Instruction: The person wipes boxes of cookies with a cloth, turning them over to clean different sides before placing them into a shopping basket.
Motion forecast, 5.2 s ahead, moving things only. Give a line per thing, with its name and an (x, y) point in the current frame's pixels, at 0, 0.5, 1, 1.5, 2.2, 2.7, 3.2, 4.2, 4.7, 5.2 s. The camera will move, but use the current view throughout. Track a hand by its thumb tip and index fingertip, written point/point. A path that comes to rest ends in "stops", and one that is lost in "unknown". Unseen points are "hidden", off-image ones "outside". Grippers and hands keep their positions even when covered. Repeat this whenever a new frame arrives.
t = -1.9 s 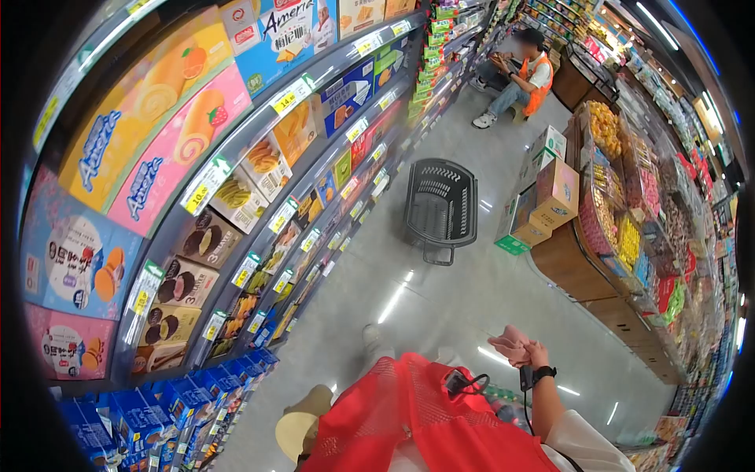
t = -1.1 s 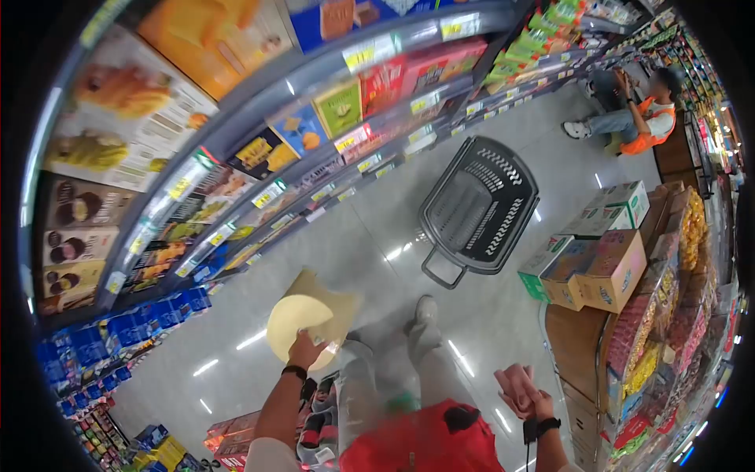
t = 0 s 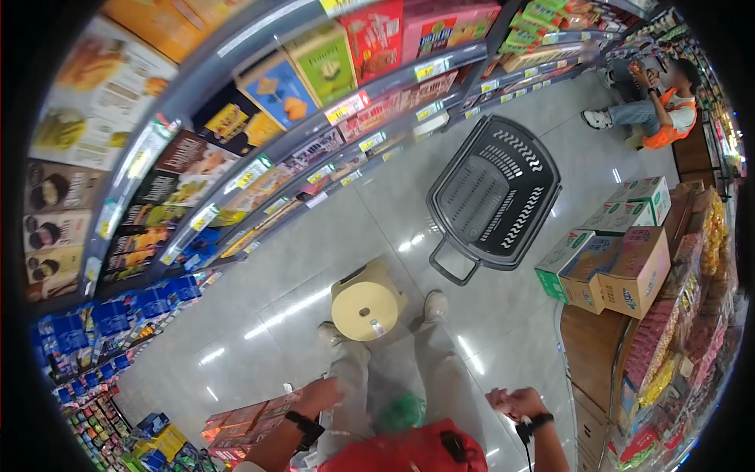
pink cloth: (500, 401) (474, 424) (475, 451) (478, 293) (461, 260) (462, 248) (326, 250) (358, 205) (367, 196) (365, 181)
black shopping basket: (493, 196) (493, 196) (493, 196) (493, 196) (496, 187) (491, 195) (512, 186) stops
left hand: (343, 395)/(333, 391) (329, 423)/(323, 421) (296, 393)/(295, 393) (342, 323)/(343, 319) (366, 325)/(374, 316) (323, 257)/(322, 248) (324, 259)/(310, 226) (357, 203)/(359, 169) (362, 197)/(367, 177) (361, 184)/(365, 164)
right hand: (505, 399)/(508, 403) (472, 422)/(476, 425) (457, 450)/(468, 453) (476, 264)/(485, 260) (446, 248)/(465, 237) (447, 223)/(457, 217) (317, 247)/(312, 237) (347, 195)/(345, 196) (427, 118)/(430, 102) (429, 92)/(423, 86)

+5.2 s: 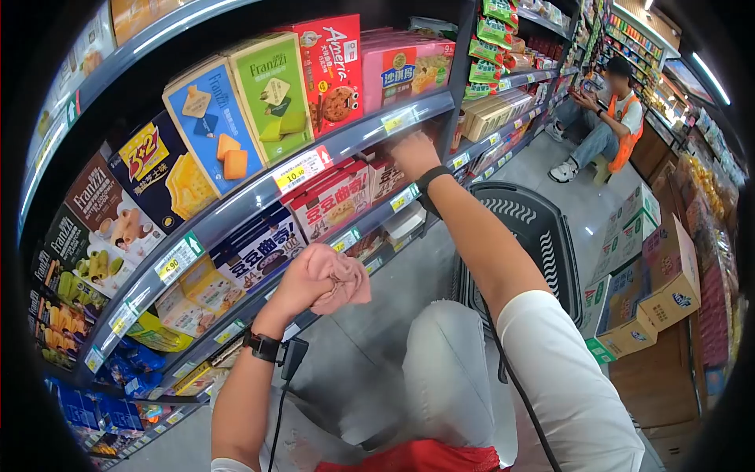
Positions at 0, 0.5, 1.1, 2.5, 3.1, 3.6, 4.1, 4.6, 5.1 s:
pink cloth: (339, 278) (342, 267) (347, 300) (303, 290) (341, 301) (330, 283) (316, 258) (345, 286) (338, 272)
white and red chocolate cookie box: (388, 171) (416, 201) (371, 234) (365, 265) (386, 246) (342, 277) (367, 296) (401, 259) (390, 301)
left hand: (333, 284)/(334, 255) (334, 271)/(329, 243) (338, 293)/(340, 265) (293, 257)/(303, 244) (349, 284)/(344, 271) (311, 252)/(336, 238) (292, 242)/(330, 223) (357, 282)/(343, 253) (342, 279)/(343, 250)
right hand: (400, 158)/(392, 153) (451, 190)/(444, 169) (391, 210)/(402, 187) (381, 254)/(395, 240) (400, 239)/(414, 220) (353, 327)/(346, 262) (366, 329)/(379, 228) (394, 261)/(435, 218) (394, 300)/(390, 249)

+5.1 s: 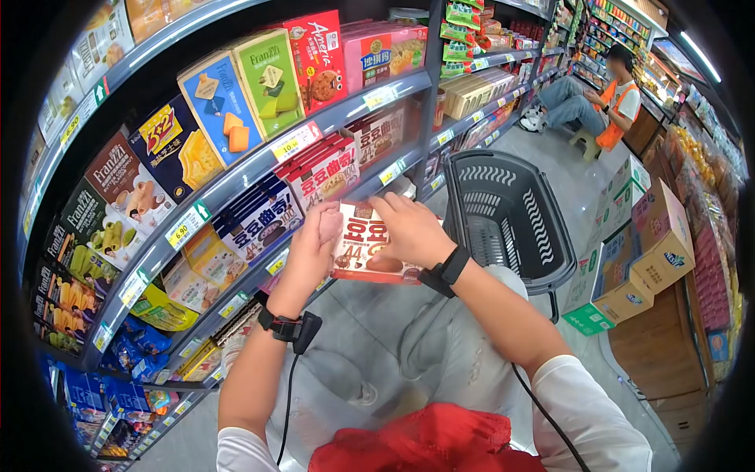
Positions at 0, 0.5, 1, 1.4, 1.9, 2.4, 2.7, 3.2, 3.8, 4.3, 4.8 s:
pink cloth: (329, 224) (332, 239) (328, 234) (395, 277) (371, 270) (351, 254) (351, 243) (357, 235) (344, 230) (320, 200) (351, 244)
white and red chocolate cookie box: (375, 244) (402, 194) (386, 196) (413, 179) (513, 210) (482, 259) (485, 265) (471, 228) hidden hidden hidden
white and red chocolate cookie box: (380, 135) (380, 135) (380, 135) (380, 135) (380, 135) (380, 135) (380, 135) (380, 135) (376, 144) (381, 184) (378, 174)
left hand: (333, 231)/(333, 204) (327, 233)/(325, 210) (325, 220)/(326, 204) (383, 256)/(384, 242) (365, 249)/(369, 239) (338, 236)/(339, 231) (338, 227)/(340, 224) (345, 218)/(351, 212) (334, 213)/(339, 203) (304, 184)/(316, 171) (330, 224)/(335, 213)
right hand: (382, 251)/(375, 202) (405, 191)/(427, 168) (401, 198)/(398, 190) (415, 184)/(422, 171) (523, 207)/(529, 195) (479, 256)/(481, 254) (481, 260)/(483, 261) (408, 140)/(393, 122) (398, 134)/(389, 126) (406, 177)/(407, 164) (398, 156)/(402, 155)

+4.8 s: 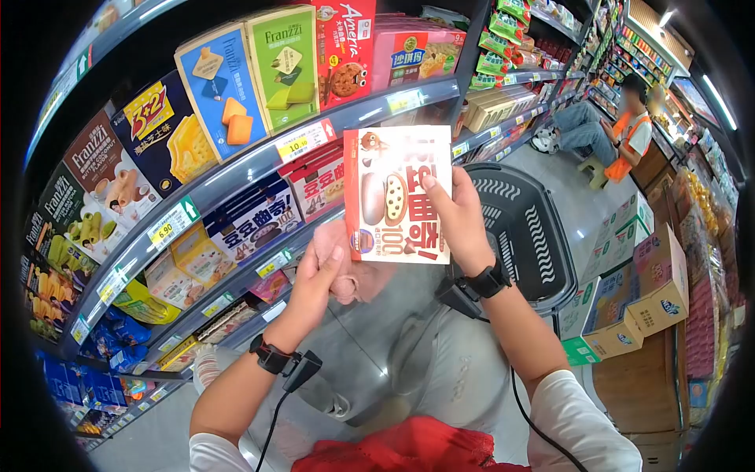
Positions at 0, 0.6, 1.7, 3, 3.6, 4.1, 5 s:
pink cloth: (356, 269) (293, 215) (288, 233) (356, 257) (373, 273) (328, 246) (318, 236)
white and red chocolate cookie box: (398, 195) (361, 246) (373, 286) (409, 174) (393, 175) (377, 205) (361, 238)
left hand: (336, 245)/(341, 230) (301, 222)/(298, 199) (318, 254)/(289, 209) (345, 230)/(346, 214) (344, 237)/(356, 229) (316, 216)/(316, 200) (273, 219)/(343, 202)
right hand: (425, 179)/(426, 176) (377, 242)/(376, 222) (375, 267)/(356, 312) (433, 187)/(430, 168) (401, 211)/(398, 185) (391, 230)/(396, 188) (381, 235)/(390, 189)

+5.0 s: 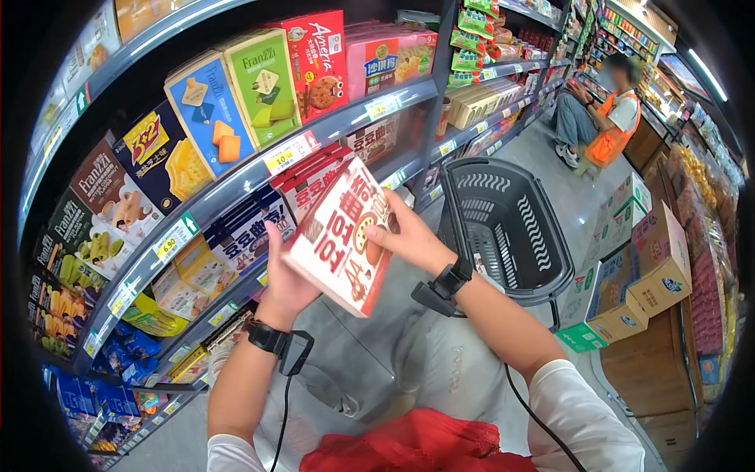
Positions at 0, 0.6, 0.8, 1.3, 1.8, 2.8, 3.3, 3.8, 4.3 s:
pink cloth: (306, 239) (296, 231) (301, 217) (356, 239) (324, 212) (343, 259) (340, 270) (341, 257) (328, 268)
white and red chocolate cookie box: (343, 237) (359, 219) (371, 210) (355, 214) (401, 208) (478, 274) (479, 277) (480, 258) (480, 258)
left hand: (263, 226)/(327, 207) (285, 221)/(305, 195) (305, 235)/(298, 191) (366, 264)/(364, 218) (328, 233)/(325, 202) (331, 240)/(334, 232) (331, 256)/(336, 247) (339, 243)/(344, 230) (326, 254)/(330, 241)
right hand: (364, 233)/(371, 191) (377, 222)/(400, 190) (388, 212)/(402, 189) (380, 213)/(359, 210) (420, 207)/(403, 194) (486, 288)/(487, 291) (476, 285)/(483, 282) (441, 161)/(433, 146) (385, 140)/(375, 127)

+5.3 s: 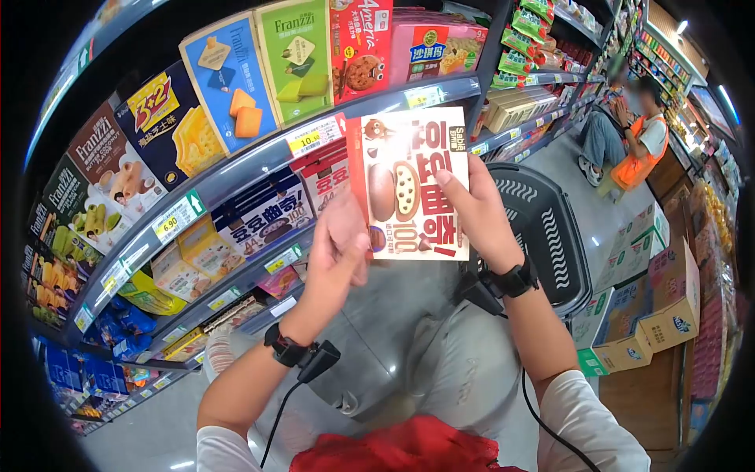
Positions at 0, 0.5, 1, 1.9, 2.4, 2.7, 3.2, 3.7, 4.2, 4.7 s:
pink cloth: (346, 234) (318, 227) (324, 239) (312, 204) (293, 196) (279, 205) (305, 202) (314, 206) (325, 210) (410, 218)
white and red chocolate cookie box: (408, 184) (385, 183) (379, 183) (367, 197) (335, 191) (356, 224) (377, 205) (335, 192) (352, 186) (337, 205)
left hand: (361, 232)/(346, 196) (351, 214)/(342, 176) (346, 214)/(339, 182) (340, 206)/(321, 168) (335, 228)/(296, 162) (328, 210)/(300, 165) (331, 203)/(310, 160) (333, 220)/(317, 176) (335, 236)/(312, 158) (321, 221)/(334, 188)
right hand: (437, 173)/(437, 161) (599, 323)/(662, 226) unknown

